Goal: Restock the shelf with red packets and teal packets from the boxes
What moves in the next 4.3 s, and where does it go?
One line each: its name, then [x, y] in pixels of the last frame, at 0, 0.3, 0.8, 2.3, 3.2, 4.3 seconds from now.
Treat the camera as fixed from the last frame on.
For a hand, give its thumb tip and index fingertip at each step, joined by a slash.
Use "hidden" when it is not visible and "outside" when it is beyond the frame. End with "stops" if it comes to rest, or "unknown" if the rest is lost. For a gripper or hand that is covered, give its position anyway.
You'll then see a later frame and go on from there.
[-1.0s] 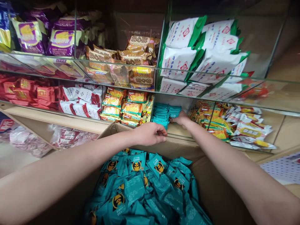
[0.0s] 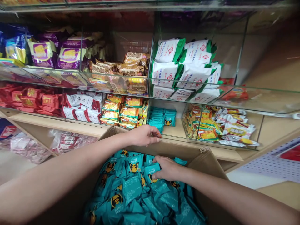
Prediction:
teal snack packet: [152, 173] [162, 144] [163, 138] [169, 121] stops
teal snack packet: hidden [153, 163] [153, 163] [153, 163] [151, 163] [169, 133]
left hand: [161, 141]/[161, 139] [166, 134]/[165, 137] [162, 126]/[162, 129] [156, 127]/[158, 126] [157, 130]/[158, 129] [167, 125]/[164, 133]
right hand: [154, 179]/[154, 162] [164, 145]/[166, 142] [167, 143]/[169, 136] [170, 125]/[172, 116] [151, 166]/[156, 161] [178, 124]/[176, 132]

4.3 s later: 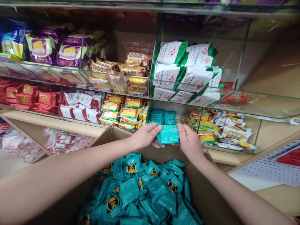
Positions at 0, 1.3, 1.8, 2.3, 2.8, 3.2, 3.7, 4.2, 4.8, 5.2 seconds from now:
teal snack packet: [168, 135] [168, 140] [170, 139] [170, 127] stops
teal snack packet: hidden hidden hidden hidden hidden hidden hidden [159, 181] [169, 139] [170, 142]
left hand: [167, 127]/[163, 135] [174, 148]/[165, 138] [167, 138]/[165, 125] [159, 138]/[161, 136] [159, 139]/[160, 138] [159, 139]/[160, 139] [159, 139]/[161, 139] [159, 142]/[162, 140] [167, 136]/[167, 132] [169, 141]/[169, 140]
right hand: [178, 126]/[176, 134] [176, 134]/[172, 132] [171, 137]/[171, 130] [169, 130]/[173, 123] [168, 131]/[172, 121] [168, 131]/[174, 120] [164, 208]/[153, 180] [163, 190]/[159, 179] [178, 138]/[173, 145] [178, 139]/[176, 148]

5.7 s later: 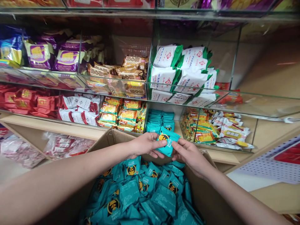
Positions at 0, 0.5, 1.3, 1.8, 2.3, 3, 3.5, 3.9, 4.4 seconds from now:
teal snack packet: [167, 141] [161, 150] [176, 130] [180, 124] [177, 122] stops
teal snack packet: [172, 186] [172, 186] [172, 186] [172, 186] [172, 186] [170, 177] [167, 171] [170, 154] [169, 140]
left hand: [170, 143]/[168, 146] [165, 135]/[161, 142] [157, 139]/[158, 138] [157, 139]/[158, 138] [156, 139]/[158, 138] [156, 140]/[158, 139] [159, 135]/[162, 135] [172, 161]/[173, 152] [170, 145]/[166, 141]
right hand: [172, 143]/[171, 147] [165, 159]/[165, 150] [179, 115]/[178, 115] [178, 117]/[178, 116] [174, 116]/[176, 116] [163, 198]/[163, 187] [167, 165]/[167, 168] [174, 139]/[173, 141] [176, 137]/[173, 139]

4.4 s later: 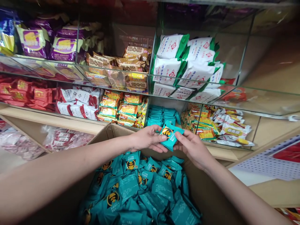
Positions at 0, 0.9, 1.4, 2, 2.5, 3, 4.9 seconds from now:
teal snack packet: [170, 136] [178, 119] [180, 120] [180, 120] [179, 122] hidden [179, 121]
left hand: [171, 140]/[167, 136] [162, 146]/[164, 142] [160, 148]/[164, 143] stops
right hand: [177, 132]/[174, 135] [180, 115]/[179, 112] [176, 116]/[178, 114] stops

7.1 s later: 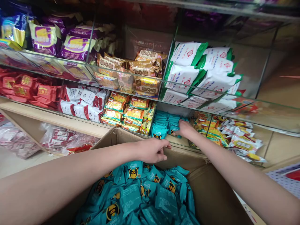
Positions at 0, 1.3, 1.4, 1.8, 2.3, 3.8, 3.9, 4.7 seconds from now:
teal snack packet: hidden hidden [160, 175] [159, 173] [178, 153] [181, 144] [180, 149] [173, 134]
left hand: [165, 160]/[171, 151] [165, 168]/[169, 160] [157, 180]/[160, 172] [156, 182]/[159, 171] [185, 158]/[180, 156] [180, 141]/[173, 136] [180, 143]/[172, 137] [163, 138]/[165, 136]
right hand: [174, 135]/[178, 126] [175, 131]/[177, 127] [172, 151]/[172, 152] [170, 221]/[157, 183] [185, 144]/[184, 150] [184, 151]/[186, 136] [185, 149]/[187, 137] [176, 140]/[177, 126]

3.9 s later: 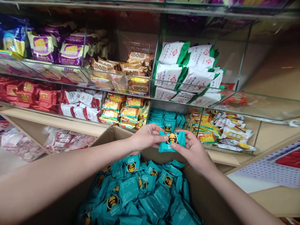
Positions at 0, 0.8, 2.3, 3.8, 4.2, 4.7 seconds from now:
teal snack packet: [172, 141] [169, 130] [170, 127] stops
teal snack packet: [162, 198] [162, 198] [163, 199] [175, 134] [175, 133] [174, 129]
left hand: [170, 136]/[164, 132] [157, 134]/[159, 132] [158, 137]/[159, 136] [170, 136]/[160, 131] [168, 131]/[159, 130] [162, 120]/[163, 126]
right hand: [175, 142]/[179, 131] [172, 135]/[172, 122] [167, 214]/[159, 192] [181, 134]/[184, 136] [174, 143]/[174, 135] [178, 138]/[181, 137]

